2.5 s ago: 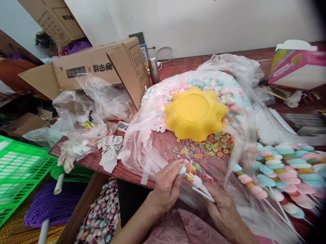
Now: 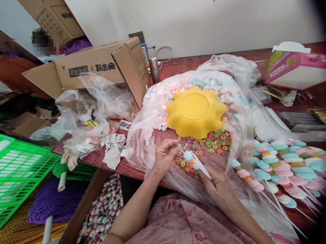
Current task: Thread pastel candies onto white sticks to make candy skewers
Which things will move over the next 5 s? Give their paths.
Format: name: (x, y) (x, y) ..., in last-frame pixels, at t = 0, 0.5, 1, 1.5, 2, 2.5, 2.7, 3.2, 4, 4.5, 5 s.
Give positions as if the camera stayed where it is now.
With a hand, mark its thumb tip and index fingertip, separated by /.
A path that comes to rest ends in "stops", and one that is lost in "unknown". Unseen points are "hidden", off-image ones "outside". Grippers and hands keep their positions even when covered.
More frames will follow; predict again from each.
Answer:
bunch of white sticks: (202, 168) (205, 165) (210, 173) (213, 179) (233, 176) (222, 190) (209, 180) (209, 180) (201, 177) (197, 183) (194, 178)
candy skewer stick: (192, 161) (193, 162) (196, 164) (203, 170) (217, 166) (211, 175) (200, 171) (200, 170) (197, 169) (193, 171) (192, 167)
blue and white marshmallow: (188, 156) (188, 157) (192, 159) (201, 166) (215, 162) (207, 171) (196, 167) (196, 166) (194, 166) (190, 168) (188, 164)
pale blue marshmallow: hidden hidden hidden hidden hidden (160, 131) (169, 143) (181, 154) (184, 158) (186, 163) (185, 160)
left hand: (181, 148)/(180, 143) (183, 152)/(182, 145) (190, 157)/(179, 136) (198, 163)/(189, 139) (159, 130)/(161, 129) (159, 134)/(163, 129) (170, 146)/(171, 139) (182, 159)/(184, 154) (185, 162)/(187, 158) (179, 166)/(189, 163) (180, 165)/(188, 158)
right hand: (201, 172)/(198, 177) (200, 170)/(202, 182) (206, 177)/(198, 173) (211, 180)/(204, 177) (218, 177)/(221, 188) (222, 187)/(213, 184) (213, 183)/(204, 184) (210, 182)/(201, 182) (212, 183)/(201, 181) (207, 188)/(194, 184) (202, 182)/(190, 180)

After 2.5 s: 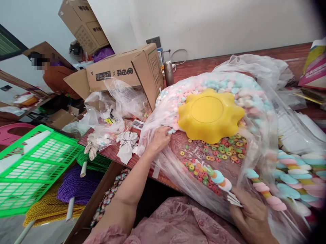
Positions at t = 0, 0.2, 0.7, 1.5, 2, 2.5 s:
bunch of white sticks: (234, 199) (219, 187) (219, 186) (211, 183) (206, 188) (202, 183)
candy skewer stick: (222, 182) (210, 176) (210, 175) (207, 173) (203, 174) (201, 170)
blue and white marshmallow: (218, 177) (206, 171) (206, 170) (203, 170) (199, 171) (198, 167)
pale blue marshmallow: (170, 131) (179, 144) (190, 156) (193, 160) (195, 166) (194, 162)
left hand: (169, 134)/(174, 130) (180, 147)/(181, 141) (191, 161)/(194, 156) (194, 164)/(196, 160) (187, 168)/(198, 165) (189, 167)/(198, 161)
right hand: (234, 196)/(223, 192) (224, 191)/(213, 190) (221, 189)/(210, 187) (223, 191)/(211, 187) (217, 195)/(202, 189) (212, 188)/(199, 184)

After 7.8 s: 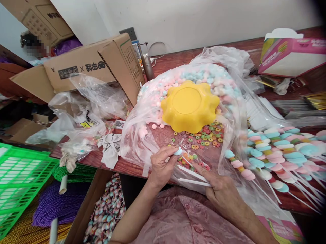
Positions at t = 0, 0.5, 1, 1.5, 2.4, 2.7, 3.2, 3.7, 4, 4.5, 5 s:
bunch of white sticks: (196, 178) (202, 178) (219, 167) (237, 169) (227, 168) (225, 169) (218, 173) (218, 172) (216, 172) (210, 175) (217, 174)
candy skewer stick: (191, 165) (195, 166) (203, 158) (220, 157) (215, 158) (213, 159) (209, 159) (209, 159) (206, 159) (197, 165) (204, 161)
blue marshmallow: (178, 152) (184, 153) (205, 159) (221, 159) (216, 159) (214, 160) (210, 161) (210, 160) (207, 161) (199, 166) (206, 162)
small red candy ring: hidden hidden hidden hidden hidden hidden hidden hidden (193, 144) (189, 160) (203, 158)
left hand: (180, 156)/(181, 150) (185, 159)/(186, 152) (195, 158)/(199, 153) (187, 145)/(195, 143) (188, 141)/(191, 141) (187, 144)/(190, 144) (189, 143)/(189, 144) (191, 141)/(191, 145) (193, 141)/(192, 142) (189, 158)/(185, 153) (188, 153)/(185, 140)
right hand: (213, 184)/(191, 162) (208, 182)/(188, 164) (210, 172)/(203, 168) (222, 169)/(223, 180) (219, 171)/(222, 181) (219, 172)/(222, 182) (220, 175)/(210, 169) (220, 175)/(209, 168) (218, 175)/(207, 171) (207, 178)/(202, 184) (213, 177)/(205, 169)

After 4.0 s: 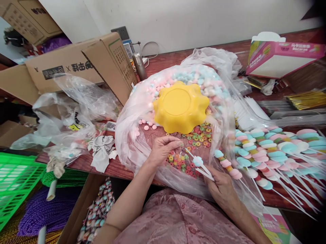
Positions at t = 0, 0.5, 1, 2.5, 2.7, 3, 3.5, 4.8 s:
bunch of white sticks: (206, 172) (199, 175) (206, 175) (217, 167) (217, 167) (215, 168) (214, 170) (187, 179)
candy skewer stick: (197, 160) (188, 166) (194, 162) (206, 158) (205, 158) (205, 158) (203, 159) (178, 164)
blue marshmallow: (198, 161) (189, 167) (196, 163) (207, 159) (207, 160) (206, 160) (205, 161) (180, 166)
small red candy ring: (182, 145) (178, 162) (193, 159) (204, 154) (203, 155) (202, 155) (201, 156) hidden
left hand: (182, 143)/(182, 143) (177, 160)/(174, 155) (177, 155)/(175, 141) (145, 143)/(148, 142) (144, 142)/(148, 141) (152, 135)/(154, 137) (150, 139)/(153, 139) (162, 155)/(157, 147)
right hand: (208, 175)/(197, 171) (197, 179)/(192, 185) (203, 177)/(195, 169) (209, 173)/(208, 172) (209, 173)/(206, 170) (208, 173)/(205, 169) (209, 174)/(204, 169) (196, 181)/(179, 170)

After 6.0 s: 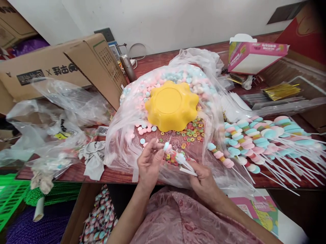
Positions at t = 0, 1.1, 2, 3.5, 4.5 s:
bunch of white sticks: (188, 169) (218, 168) (210, 174) (190, 177) (192, 176)
candy skewer stick: (177, 156) (207, 155) (199, 157) (182, 164) (186, 162)
blue marshmallow: (180, 159) (210, 159) (203, 161) (186, 166) (189, 164)
pink and blue marshmallow: (168, 148) (203, 150) (194, 153) (177, 161) (182, 159)
left hand: (165, 151)/(162, 140) (176, 146)/(177, 149) (178, 149)/(179, 146) (166, 157)/(167, 154) (179, 158)/(179, 153)
right hand: (191, 177)/(178, 172) (215, 171)/(207, 165) (212, 173)/(201, 165) (202, 177)/(185, 168) (204, 175)/(190, 165)

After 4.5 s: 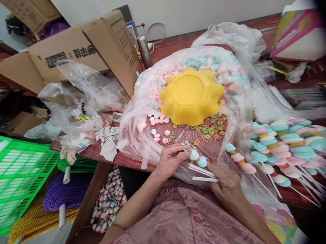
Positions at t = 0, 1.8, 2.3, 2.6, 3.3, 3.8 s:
bunch of white sticks: (204, 174) (217, 173) (217, 175) (199, 169) (196, 165) (198, 165)
candy skewer stick: (198, 159) (210, 159) (207, 159) (191, 154) (193, 154) (192, 151)
blue marshmallow: (202, 162) (213, 161) (211, 161) (195, 156) (196, 157) (195, 154)
pink and blue marshmallow: (194, 155) (206, 155) (203, 156) (187, 150) stops
pink marshmallow: hidden (155, 131) (156, 132) (169, 137) (177, 142) (186, 147)
left hand: (193, 155)/(193, 150) (156, 130)/(158, 133) (159, 131)/(158, 127) (170, 137)/(165, 129) (178, 147)/(176, 142) (179, 147)/(182, 144)
right hand: (217, 176)/(203, 163) (224, 170)/(217, 166) (222, 175)/(209, 165) (208, 168)/(192, 157) (211, 171)/(193, 158) (207, 169)/(191, 156)

